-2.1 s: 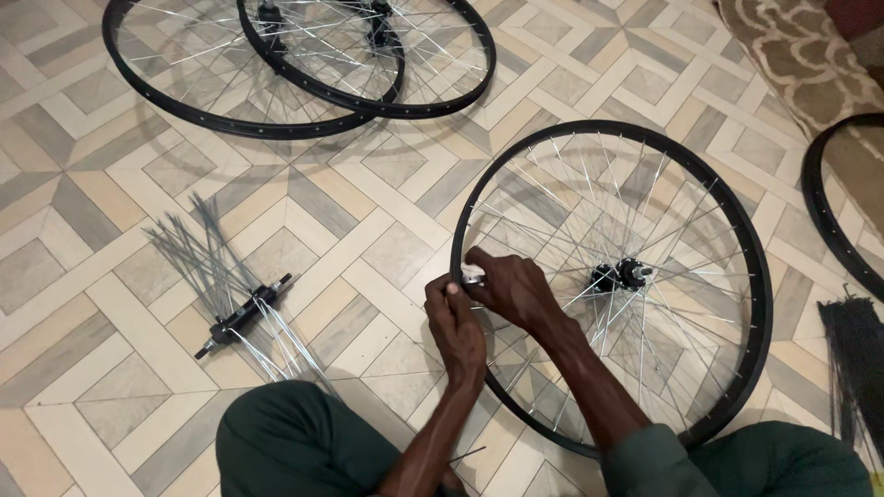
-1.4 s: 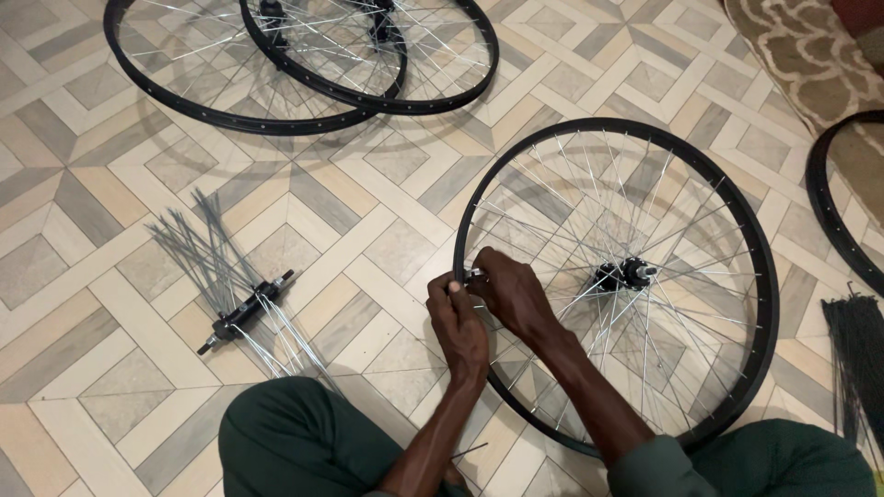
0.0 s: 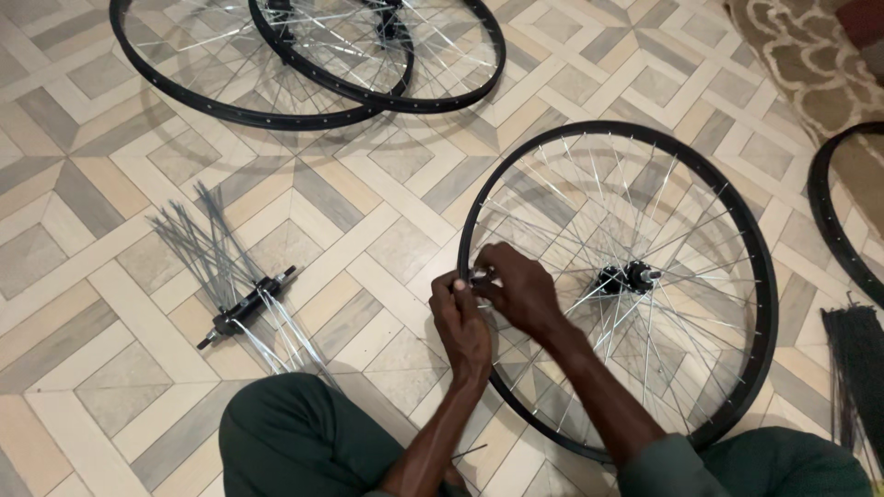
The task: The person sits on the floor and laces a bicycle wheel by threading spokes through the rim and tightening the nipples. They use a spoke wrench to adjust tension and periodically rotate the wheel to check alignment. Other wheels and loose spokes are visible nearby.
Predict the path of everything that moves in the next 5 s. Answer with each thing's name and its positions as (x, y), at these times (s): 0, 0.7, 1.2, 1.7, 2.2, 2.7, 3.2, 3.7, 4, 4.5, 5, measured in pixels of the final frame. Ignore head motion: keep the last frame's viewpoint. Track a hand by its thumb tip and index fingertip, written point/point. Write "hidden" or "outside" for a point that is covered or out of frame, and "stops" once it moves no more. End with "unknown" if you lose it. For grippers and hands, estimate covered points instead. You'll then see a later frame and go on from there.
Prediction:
round metal spoke wrench: (479, 275) (479, 277) (485, 294) (481, 295) (490, 290) (500, 263) (481, 260) (480, 268) stops
left hand: (458, 282)/(468, 283) (459, 284)/(467, 282) (469, 276)/(465, 262) (459, 274)/(462, 258) (461, 273)/(465, 258) (466, 272)/(464, 256) (461, 275)/(464, 259) stops
right hand: (474, 285)/(482, 269) (476, 288)/(474, 278) (474, 303)/(472, 283) (478, 313)/(478, 289) (489, 298)/(487, 290) (500, 266)/(500, 249) (492, 269)/(488, 255) (472, 280)/(480, 260) (479, 277)/(488, 263) (480, 277)/(489, 269) (477, 281)/(484, 273)

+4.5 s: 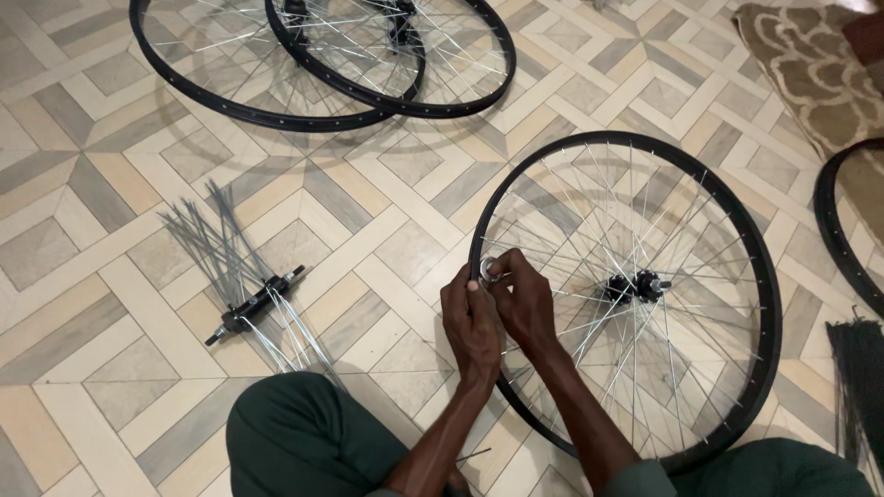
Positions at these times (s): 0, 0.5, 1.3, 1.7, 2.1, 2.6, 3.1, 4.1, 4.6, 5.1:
round metal spoke wrench: (490, 269) (490, 274) (488, 274) (485, 273) (487, 272) (531, 266) (528, 265) (489, 265) stops
left hand: (471, 281)/(474, 264) (472, 284)/(474, 266) (469, 286)/(472, 268) (469, 286)/(471, 269) (471, 286)/(473, 269) (486, 282)/(474, 248) (490, 280)/(477, 251) (472, 278)/(472, 261) stops
right hand: (488, 279)/(498, 271) (484, 282)/(492, 275) (481, 285)/(483, 267) (483, 279)/(497, 271) (486, 286)/(494, 276) (525, 282)/(537, 256) (518, 276)/(529, 253) (486, 268)/(502, 260) (486, 270)/(502, 261) (484, 267)/(498, 267)

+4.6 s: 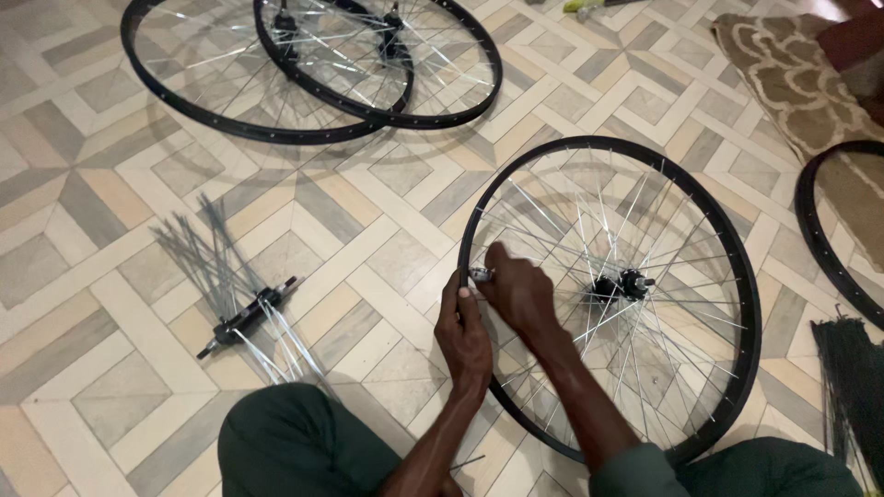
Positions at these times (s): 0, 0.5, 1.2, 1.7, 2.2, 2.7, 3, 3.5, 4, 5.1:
round metal spoke wrench: (481, 275) (480, 271) (486, 274) (479, 273) (483, 274) (486, 275) (480, 278) (509, 257) (482, 267) (480, 278)
left hand: (463, 287)/(464, 269) (464, 289)/(468, 273) (467, 292)/(468, 272) (466, 290)/(468, 272) (469, 293)/(468, 274) (467, 291)/(470, 271) (467, 294)/(468, 276) (473, 292)/(466, 288) (465, 285)/(467, 269) (468, 293)/(470, 283)
right hand: (478, 277)/(495, 267) (476, 273)/(490, 273) (477, 286)/(487, 269) (480, 283)/(490, 269) (476, 279)/(482, 270) (476, 290)/(486, 270) (480, 276)/(490, 272) (499, 275)/(513, 248) (485, 282)/(479, 254) (482, 286)/(479, 269)

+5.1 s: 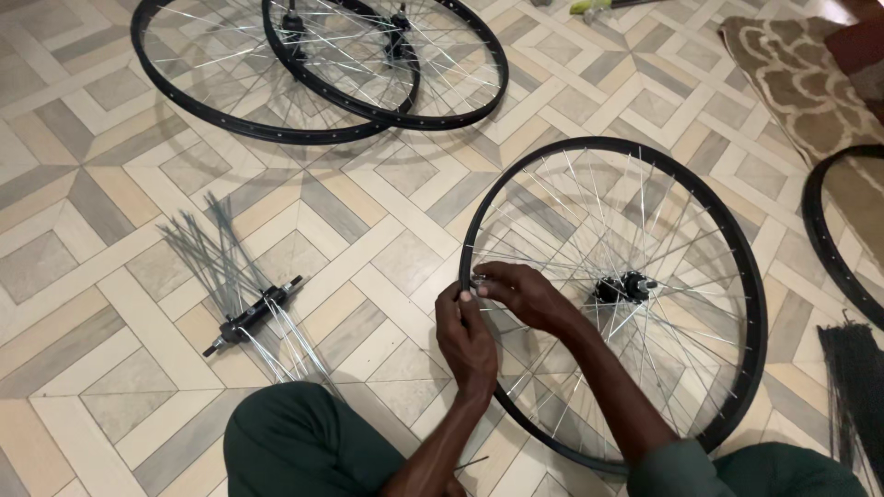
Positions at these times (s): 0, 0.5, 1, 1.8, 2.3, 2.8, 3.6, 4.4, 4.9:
round metal spoke wrench: (478, 280) (477, 279) (475, 283) (514, 256) (494, 263) (501, 289) (478, 272) (479, 278) (479, 280)
left hand: (466, 295)/(469, 286) (463, 296)/(466, 287) (463, 295)/(465, 287) (472, 280)/(465, 264) (461, 285)/(464, 272) (469, 279)/(458, 277) (457, 289)/(465, 276) stops
right hand: (481, 288)/(477, 271) (475, 283)/(483, 279) (476, 289)/(486, 289) (514, 265)/(523, 257) (493, 278)/(500, 266) (496, 307)/(496, 278) (477, 268)/(486, 276) (480, 264)/(486, 274) (479, 299)/(486, 285)

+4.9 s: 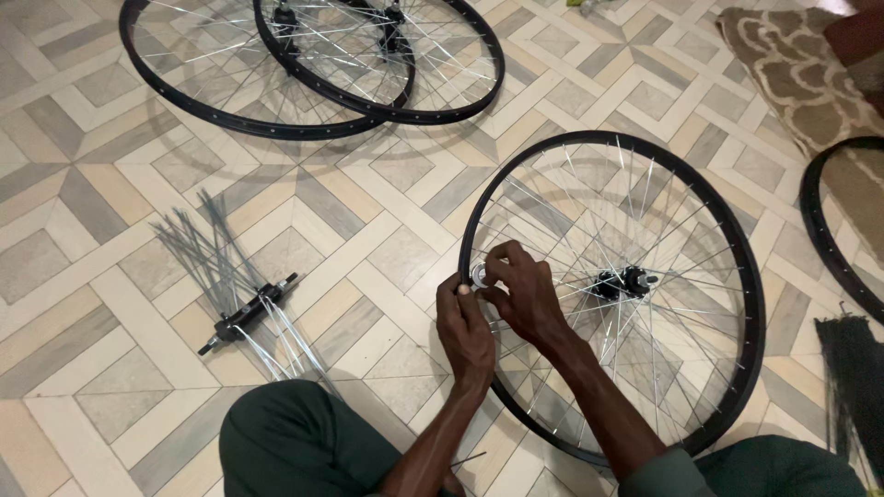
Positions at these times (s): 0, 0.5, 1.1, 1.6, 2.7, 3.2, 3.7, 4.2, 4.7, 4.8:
round metal spoke wrench: (481, 276) (499, 260) (478, 270) (477, 272) (482, 269) (484, 270) (477, 271) (510, 259) (476, 267) (478, 267)
left hand: (462, 286)/(468, 276) (462, 283)/(466, 284) (465, 283)/(466, 269) (464, 286)/(465, 274) (465, 283)/(467, 266) (466, 282)/(469, 267) (464, 286)/(468, 271) (462, 274)/(453, 255) (461, 280)/(465, 266) (460, 280)/(463, 265)
right hand: (481, 295)/(488, 281) (496, 278)/(502, 245) (480, 261)/(487, 271) (479, 274)/(492, 274) (476, 282)/(488, 276) (487, 259)/(490, 271) (477, 277)/(491, 278) (505, 274)/(513, 253) (481, 259)/(483, 264) (478, 270)/(483, 270)

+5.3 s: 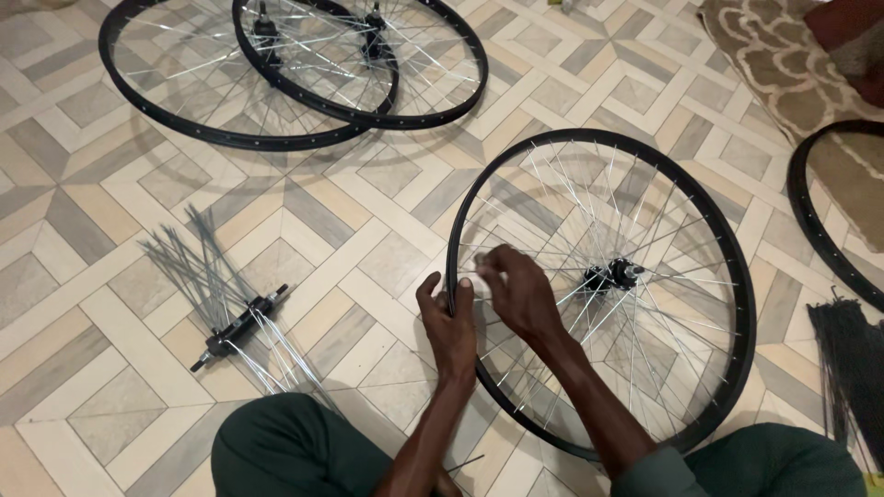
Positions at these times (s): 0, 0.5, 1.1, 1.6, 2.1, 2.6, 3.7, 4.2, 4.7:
black-rimmed spoked bicycle wheel: (605, 286) (575, 274) (771, 137) (819, 197) (806, 216) (868, 182) (748, 264) (780, 265) (777, 270)
round metal spoke wrench: (482, 261) (734, 398) (680, 346) (620, 377) hidden hidden (629, 379) (642, 389) hidden
left hand: (463, 283)/(443, 275) (452, 283)/(439, 270) (802, 159)/(746, 68) (846, 271)/(816, 184) (844, 342)/(814, 273) (829, 336)/(794, 278) (660, 216)/(634, 219) (740, 179)/(685, 190) (711, 223)/(657, 234)
right hand: (481, 266)/(487, 265) (754, 402)/(745, 397) (682, 343)/(669, 350) (605, 384)/(615, 368) (613, 385)/(620, 364) (603, 373)/(610, 361) (622, 386)/(629, 378) (651, 379)/(651, 374) (706, 194)/(695, 182)

